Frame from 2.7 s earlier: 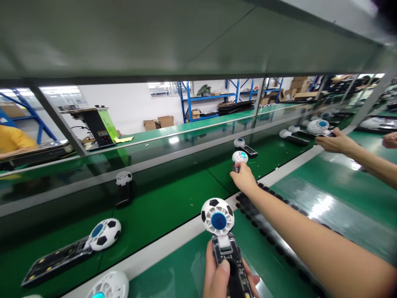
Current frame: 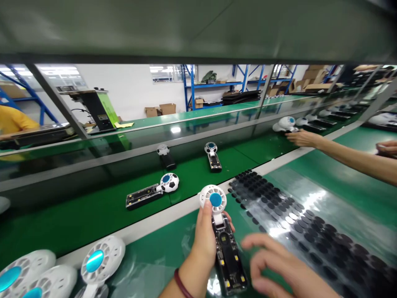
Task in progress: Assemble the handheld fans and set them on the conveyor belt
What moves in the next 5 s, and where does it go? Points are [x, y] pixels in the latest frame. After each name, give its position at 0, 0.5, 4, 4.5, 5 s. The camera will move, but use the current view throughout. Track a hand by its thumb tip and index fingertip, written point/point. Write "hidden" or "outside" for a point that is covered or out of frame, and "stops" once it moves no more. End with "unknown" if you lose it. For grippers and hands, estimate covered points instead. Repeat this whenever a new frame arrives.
white handheld fan: [221, 233] [218, 226] [186, 159] stops
soccer-pattern handheld fan: [166, 156] [166, 156] [215, 231] [218, 229] [221, 228]
left hand: [207, 198]/[226, 217] [209, 200]/[219, 201] [211, 221]/[228, 231] [222, 228]/[227, 222] [213, 226]/[232, 226]
right hand: [251, 277]/[253, 288] [229, 234]/[232, 242] unknown

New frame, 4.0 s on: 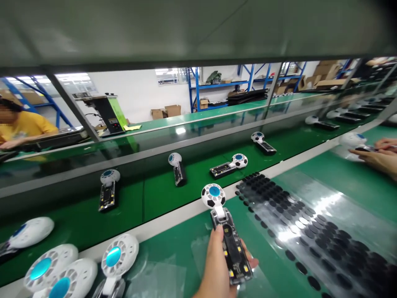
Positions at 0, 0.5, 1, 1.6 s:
left hand: [219, 222]/[236, 232] [230, 230]/[234, 223] [222, 227]/[240, 228] [224, 228]/[234, 226]

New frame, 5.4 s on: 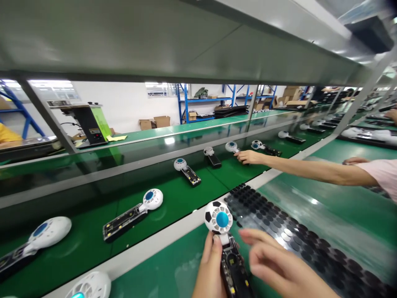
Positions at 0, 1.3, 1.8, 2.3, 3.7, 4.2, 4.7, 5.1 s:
soccer-pattern handheld fan: [227, 247] [228, 246] [227, 239] [188, 215] [193, 182] stops
white handheld fan: [187, 171] [187, 171] [187, 171] [213, 161] [235, 271] [232, 262] [234, 265] [237, 265]
left hand: [216, 232]/[218, 226] [226, 247]/[218, 228] [234, 254]/[218, 232] [193, 214]/[184, 205] [229, 251]/[223, 239] [226, 248]/[222, 238] [226, 248]/[220, 236] [226, 250]/[219, 234]
right hand: [254, 271]/[259, 284] [240, 260]/[236, 258] [228, 184]/[229, 178] [218, 169]/[220, 166] unknown

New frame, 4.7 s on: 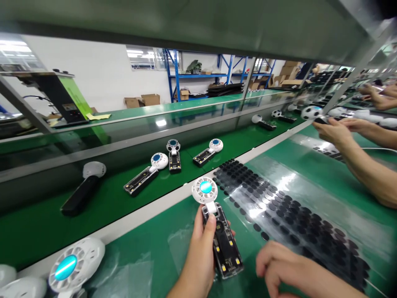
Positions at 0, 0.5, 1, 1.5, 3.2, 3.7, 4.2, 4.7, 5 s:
white handheld fan: [216, 223] [218, 221] [218, 220] [218, 219] [181, 154] stops
white handheld fan: [146, 174] [146, 174] [146, 174] [146, 174] [202, 152] [206, 207] [212, 209] [218, 209] [218, 209]
left hand: [211, 212]/[207, 204] [210, 213]/[206, 202] [211, 216]/[206, 204] [206, 213]/[208, 204] [206, 157]/[203, 158] [218, 216]/[204, 205] [231, 224]/[201, 202] [230, 235]/[201, 202] [230, 235]/[201, 202]
right hand: [265, 284]/outside [226, 222]/[224, 233] [224, 221]/[220, 231] [226, 224]/[224, 232] unknown

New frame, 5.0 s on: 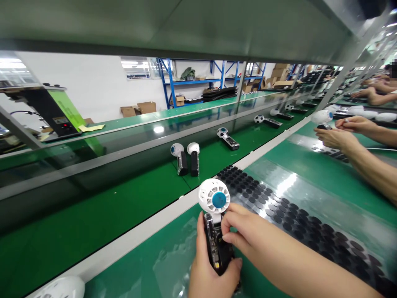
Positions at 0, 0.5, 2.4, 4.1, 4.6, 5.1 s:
white handheld fan: [218, 229] [217, 228] [182, 223] [163, 168] stops
white handheld fan: [180, 158] [180, 158] [200, 149] [218, 287] [221, 276] [221, 263]
left hand: [234, 260]/[200, 218] [235, 258]/[200, 216] [197, 226]/[184, 212] [193, 223]/[227, 253] [206, 229]/[217, 227] [213, 239]/[210, 226]
right hand: [230, 234]/[230, 243] [229, 234]/[225, 240] [199, 154]/[201, 152] unknown

